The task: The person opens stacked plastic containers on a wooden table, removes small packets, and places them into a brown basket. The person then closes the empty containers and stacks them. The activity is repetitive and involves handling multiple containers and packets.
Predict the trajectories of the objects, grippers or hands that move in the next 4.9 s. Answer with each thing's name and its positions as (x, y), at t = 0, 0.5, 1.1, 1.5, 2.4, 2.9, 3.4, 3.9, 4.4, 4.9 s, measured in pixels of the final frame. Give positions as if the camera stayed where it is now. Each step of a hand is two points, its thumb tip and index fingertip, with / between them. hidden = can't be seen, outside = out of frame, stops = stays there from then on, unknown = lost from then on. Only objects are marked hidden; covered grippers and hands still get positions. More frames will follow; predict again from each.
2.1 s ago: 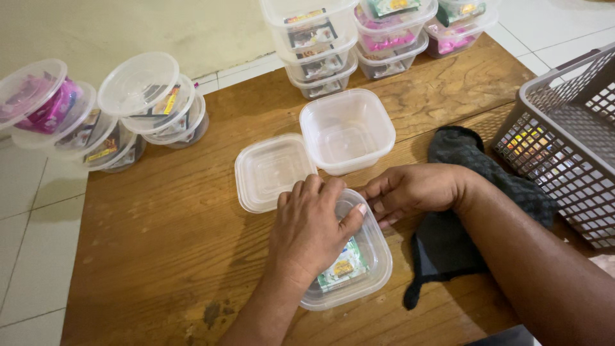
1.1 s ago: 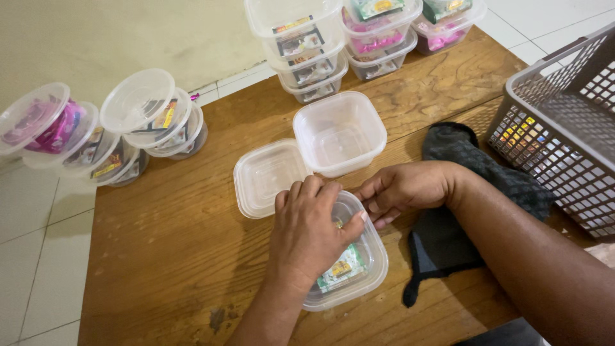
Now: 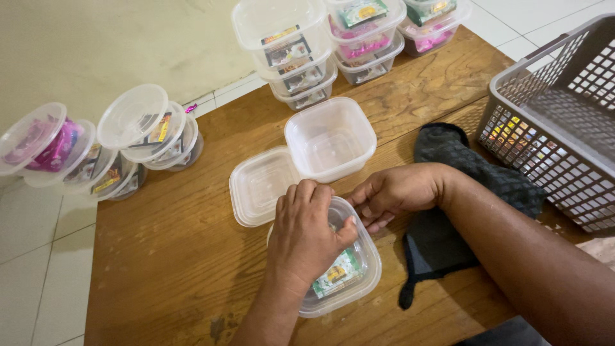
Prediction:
left hand: (351, 220)/(330, 200) (347, 209)/(332, 197) (332, 198)/(331, 194) (343, 202)/(331, 197) (334, 191)/(337, 195) (329, 202)/(333, 197) (326, 200)/(327, 196) (325, 200)/(330, 196) (320, 198)/(327, 192) (322, 202)/(318, 193)
right hand: (364, 217)/(338, 220) (366, 217)/(340, 222) (364, 218)/(337, 221) (360, 219)/(336, 222) (366, 216)/(337, 220) (363, 217)/(337, 220) (356, 227)/(337, 223) (346, 224)/(334, 224) (342, 221)/(332, 228) (348, 231)/(324, 226)

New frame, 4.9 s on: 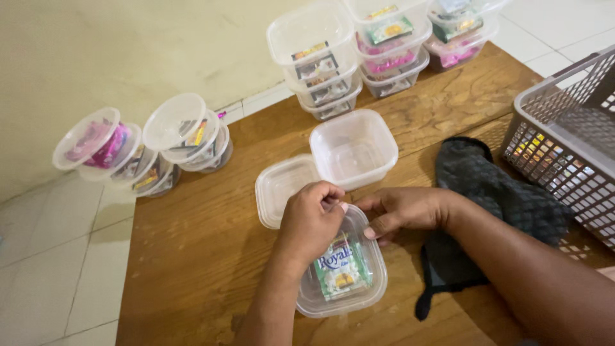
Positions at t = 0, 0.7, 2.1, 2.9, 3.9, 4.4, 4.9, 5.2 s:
clear square plastic lid: (336, 259) (337, 258) (330, 264) (334, 251) (270, 250) (272, 270) (292, 285) (290, 291)
clear square plastic container: (337, 262) (337, 260) (331, 267) (335, 255) (358, 230) (365, 227) (362, 234) (362, 234)
left hand: (344, 205)/(341, 196) (315, 203)/(301, 219) (319, 214)/(299, 228) (314, 203)/(298, 229) (220, 246)/(230, 241) (248, 295)/(255, 280) (282, 301)/(290, 265) (313, 282)/(314, 248)
right hand: (368, 234)/(345, 229) (369, 234)/(351, 231) (357, 234)/(346, 216) (383, 241)/(365, 225) (394, 204)/(394, 193) (399, 198)/(393, 173) (391, 201)/(386, 181) (373, 235)/(366, 204)

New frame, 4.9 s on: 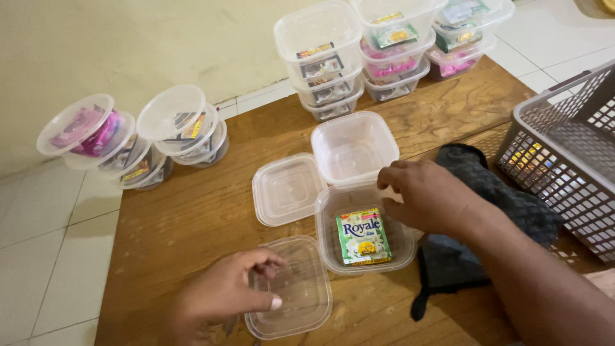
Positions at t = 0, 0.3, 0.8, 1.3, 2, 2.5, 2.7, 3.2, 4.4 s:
green Royale packets: (363, 237) (363, 237) (361, 241) (362, 223) (344, 229) (334, 213) (335, 211) (398, 173) (573, 145)
left hand: (275, 304)/(283, 267) (306, 285)/(307, 251) (332, 277)/(314, 272) (322, 264)/(313, 259) (338, 242)/(333, 225) (317, 219)/(322, 211) (317, 217)/(317, 211) (369, 182)/(370, 177) (543, 164)/(550, 129)
right hand: (387, 206)/(382, 186) (368, 239)/(361, 208) (368, 260)/(357, 210) (371, 237)/(373, 212) (347, 245)/(344, 215) (343, 219)/(337, 201) (347, 214)/(336, 184) (395, 176)/(383, 150) (584, 146)/(579, 131)

